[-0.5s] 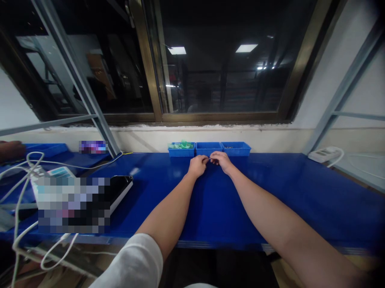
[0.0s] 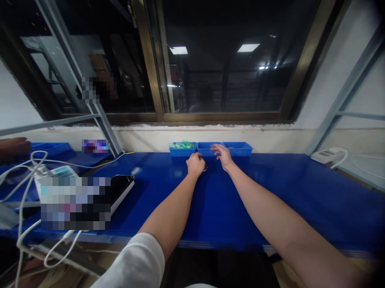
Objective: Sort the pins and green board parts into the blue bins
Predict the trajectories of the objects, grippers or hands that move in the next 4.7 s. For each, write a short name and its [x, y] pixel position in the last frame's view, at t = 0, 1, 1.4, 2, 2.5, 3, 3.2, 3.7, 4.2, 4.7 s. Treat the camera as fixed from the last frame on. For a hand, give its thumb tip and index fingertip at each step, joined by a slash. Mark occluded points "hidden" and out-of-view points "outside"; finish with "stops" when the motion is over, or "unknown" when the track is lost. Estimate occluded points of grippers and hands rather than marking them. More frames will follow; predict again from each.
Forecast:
left hand: [199, 159]/[202, 156] [213, 156]/[210, 158] [212, 157]/[211, 158] [207, 160]/[209, 158] [206, 158]/[208, 158] [205, 156]/[206, 153] [200, 156]/[201, 153] [204, 159]/[200, 155] [214, 160]/[209, 158] [208, 159]/[208, 155]
right hand: [216, 146]/[212, 147] [209, 163]/[206, 165] [212, 162]/[207, 162] [209, 157]/[211, 156] [209, 156]/[210, 156] [215, 150]/[215, 157] [219, 147]/[219, 157] [216, 147]/[214, 146] [213, 162]/[210, 163] [211, 156]/[209, 158]

